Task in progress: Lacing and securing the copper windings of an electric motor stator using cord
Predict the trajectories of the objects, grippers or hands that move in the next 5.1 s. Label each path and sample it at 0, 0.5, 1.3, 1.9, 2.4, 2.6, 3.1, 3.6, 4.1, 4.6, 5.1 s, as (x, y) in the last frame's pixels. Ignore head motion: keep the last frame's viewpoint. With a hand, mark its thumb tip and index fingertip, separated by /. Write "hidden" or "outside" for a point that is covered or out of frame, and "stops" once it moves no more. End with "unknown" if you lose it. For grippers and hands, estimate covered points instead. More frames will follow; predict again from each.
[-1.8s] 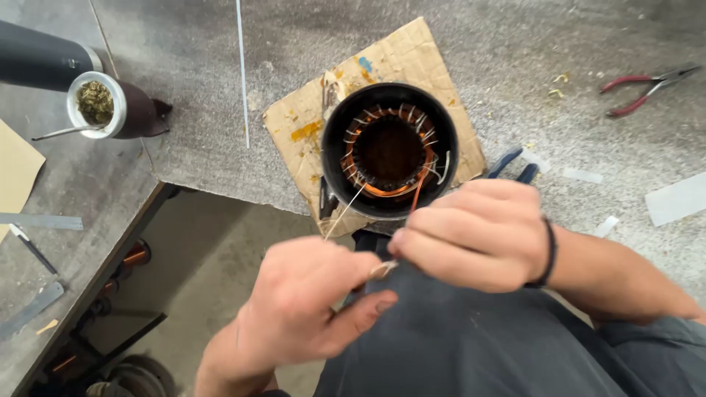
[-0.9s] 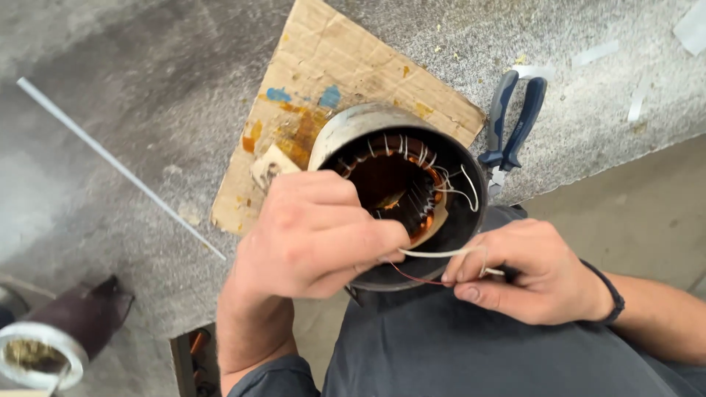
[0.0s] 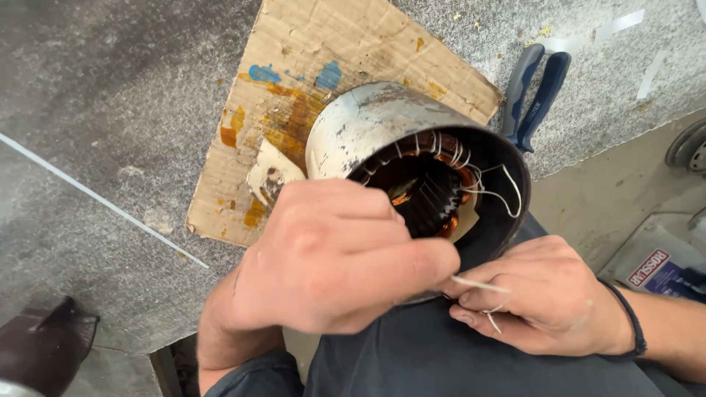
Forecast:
white lacing cord: (477, 286) (489, 288) (473, 312) (492, 299) (497, 292) (498, 289) (468, 282) (483, 285) (475, 278) (480, 279) (496, 304)
copper wire lacing needle: (447, 296) (427, 291) (425, 309) (416, 295) (417, 302) (418, 291) hidden hidden hidden hidden (421, 306)
left hand: (434, 269)/(438, 262) (436, 274)/(439, 253) (443, 288)/(436, 266) (437, 290)/(441, 270) (432, 287)/(443, 263) (433, 288)/(436, 267) (434, 291)/(424, 275) (436, 288)/(436, 276) (439, 289)/(436, 273) stops
right hand: (458, 317)/(460, 304) (450, 310)/(466, 307) (430, 335)/(444, 326) (425, 305)/(435, 310) (428, 309)/(453, 319) (432, 296)/(458, 300) (446, 272)/(473, 268) (438, 291)/(456, 294) (436, 289)/(447, 284) (436, 291)/(454, 291) (434, 314)/(451, 316)

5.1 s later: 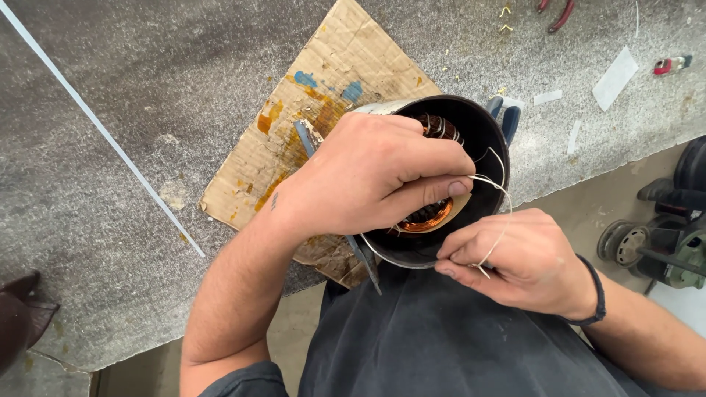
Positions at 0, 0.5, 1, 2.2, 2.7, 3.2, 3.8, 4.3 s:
motor stator in metal housing: (424, 180) (422, 179) (422, 164) stops
white lacing cord: (502, 191) (482, 218) (465, 261) hidden hidden (403, 201) (475, 209) (465, 231)
copper wire lacing needle: (428, 258) (421, 256) (435, 238) (426, 241) (427, 244) (429, 247) (433, 223) (430, 230)
left hand: (460, 184)/(457, 181) (464, 206)/(453, 217) (444, 239)/(428, 266) unknown
right hand: (439, 265)/(455, 263) (425, 271)/(455, 274) (435, 257)/(466, 261) (455, 257)/(438, 252) (466, 265)/(437, 265) (448, 271)/(439, 257) (435, 245)/(454, 239) (453, 252)/(449, 250)

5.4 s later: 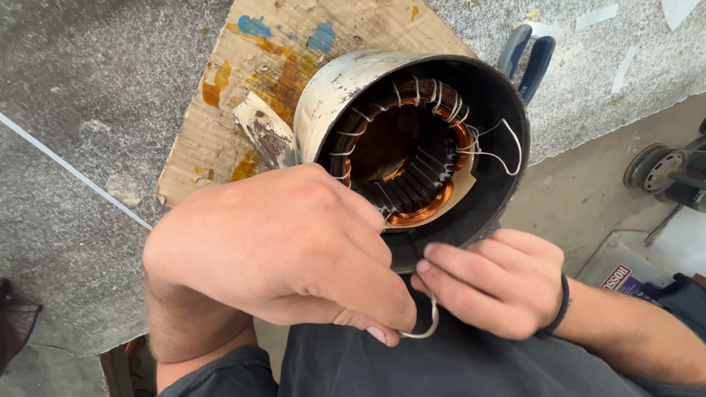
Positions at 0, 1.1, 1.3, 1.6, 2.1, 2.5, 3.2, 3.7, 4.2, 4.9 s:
motor stator in metal housing: (410, 160) (410, 160) (410, 160) (410, 160) (394, 164) (386, 164) (369, 150) (363, 141) (391, 158) (384, 156)
white lacing cord: (428, 329) (438, 335) (412, 271) (441, 288) (450, 208) outside (605, 214) (584, 229) (573, 299) (567, 336)
copper wire lacing needle: (415, 247) hidden hidden (401, 190) (489, 174) outside outside outside outside outside
left hand: (390, 331)/(395, 330) (407, 335)/(388, 326) (417, 317)/(379, 312) (420, 302)/(396, 317) (461, 280)/(485, 267) (455, 285)/(458, 268) (412, 231)/(411, 218) (426, 226)/(401, 218) (448, 226)/(420, 231) (444, 200)/(417, 207)
right hand: (417, 282)/(427, 271) (429, 176)/(445, 200) (441, 158)/(453, 168) (404, 186)/(432, 160) (540, 110)/(553, 120) unknown

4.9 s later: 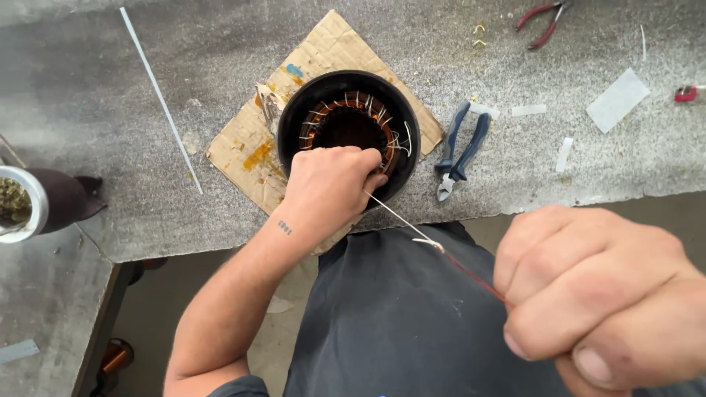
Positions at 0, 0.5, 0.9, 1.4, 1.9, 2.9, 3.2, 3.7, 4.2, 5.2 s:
white lacing cord: (402, 218) (413, 211) (407, 203) (361, 186) (375, 195) (381, 156) (371, 157) (365, 175) (356, 172) (359, 166)
copper wire lacing needle: (474, 276) (503, 265) (523, 278) hidden hidden hidden (364, 192) (347, 195) hidden hidden
left hand: (381, 178)/(362, 178) (361, 180)/(347, 192) (354, 175)/(337, 178) (358, 180)/(341, 176) (350, 169)/(339, 171) (351, 147)/(337, 156) (350, 148)/(336, 155) (350, 154)/(339, 158) (345, 154)/(335, 159) (355, 178)/(356, 180)
right hand: (556, 368)/(594, 364) (597, 329)/(632, 324) (606, 307)/(603, 302) (374, 219)/(375, 170) (403, 224)/(405, 221) (384, 179)/(389, 185) (376, 201)/(384, 197) (351, 220)/(365, 213) (341, 209)/(352, 198) (354, 100)/(373, 121)

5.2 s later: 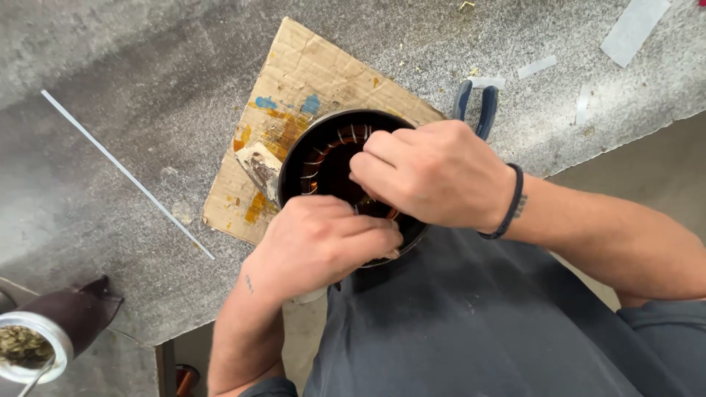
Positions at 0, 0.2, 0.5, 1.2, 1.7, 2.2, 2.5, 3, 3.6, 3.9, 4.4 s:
white lacing cord: (388, 226) (378, 209) (489, 186) (448, 235) (431, 257) (401, 257) (409, 243) (414, 224) (418, 222) (414, 207) (410, 204)
copper wire lacing needle: hidden (384, 175) (492, 151) (490, 232) (489, 281) hidden hidden hidden hidden hidden hidden
left hand: (389, 241)/(391, 244) (385, 250)/(400, 248) (390, 251)/(398, 240) (378, 229)/(365, 236) (399, 254)/(393, 252) (389, 263)/(388, 262) (388, 244)/(394, 239) (394, 231)/(403, 230) (394, 228)/(400, 225) (391, 219)/(395, 220) (388, 218)/(395, 216)
right hand: (363, 159)/(391, 176) (393, 149)/(396, 139) (549, 110)/(495, 104) (583, 307)/(528, 307) (640, 352)/(595, 333) (401, 254)/(389, 225) (432, 281)/(435, 261) (419, 238)/(421, 217) (437, 232)/(441, 219) (440, 210)/(440, 200) (428, 195)/(428, 184)

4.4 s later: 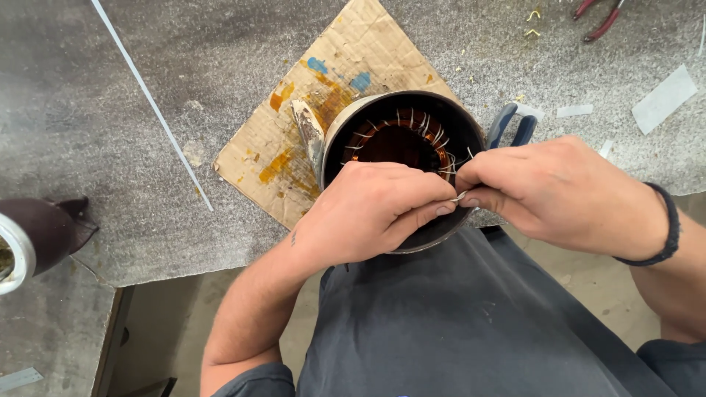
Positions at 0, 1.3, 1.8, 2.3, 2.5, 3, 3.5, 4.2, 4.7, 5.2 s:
white lacing cord: (459, 198) (464, 227) (437, 251) (437, 245) (451, 239) (477, 239) (426, 190) hidden hidden hidden
copper wire lacing needle: hidden hidden (432, 239) hidden hidden hidden (492, 154) hidden hidden hidden
left hand: (448, 204)/(448, 205) (442, 224)/(422, 220) (417, 234)/(404, 245) (420, 245)/(413, 252) (432, 235)/(426, 245) (469, 214)/(464, 225) (421, 222)/(431, 225) (419, 206)/(435, 208) (385, 217)/(423, 217) (430, 201)/(429, 216)
right hand: (472, 196)/(473, 186) (459, 233)/(459, 228) (448, 252)/(450, 243) (446, 247)/(439, 220) (423, 183)/(423, 190) (403, 178)/(415, 190) (500, 116)/(477, 120) (438, 154)/(425, 154) (519, 159)/(488, 158) (498, 161)/(470, 160)

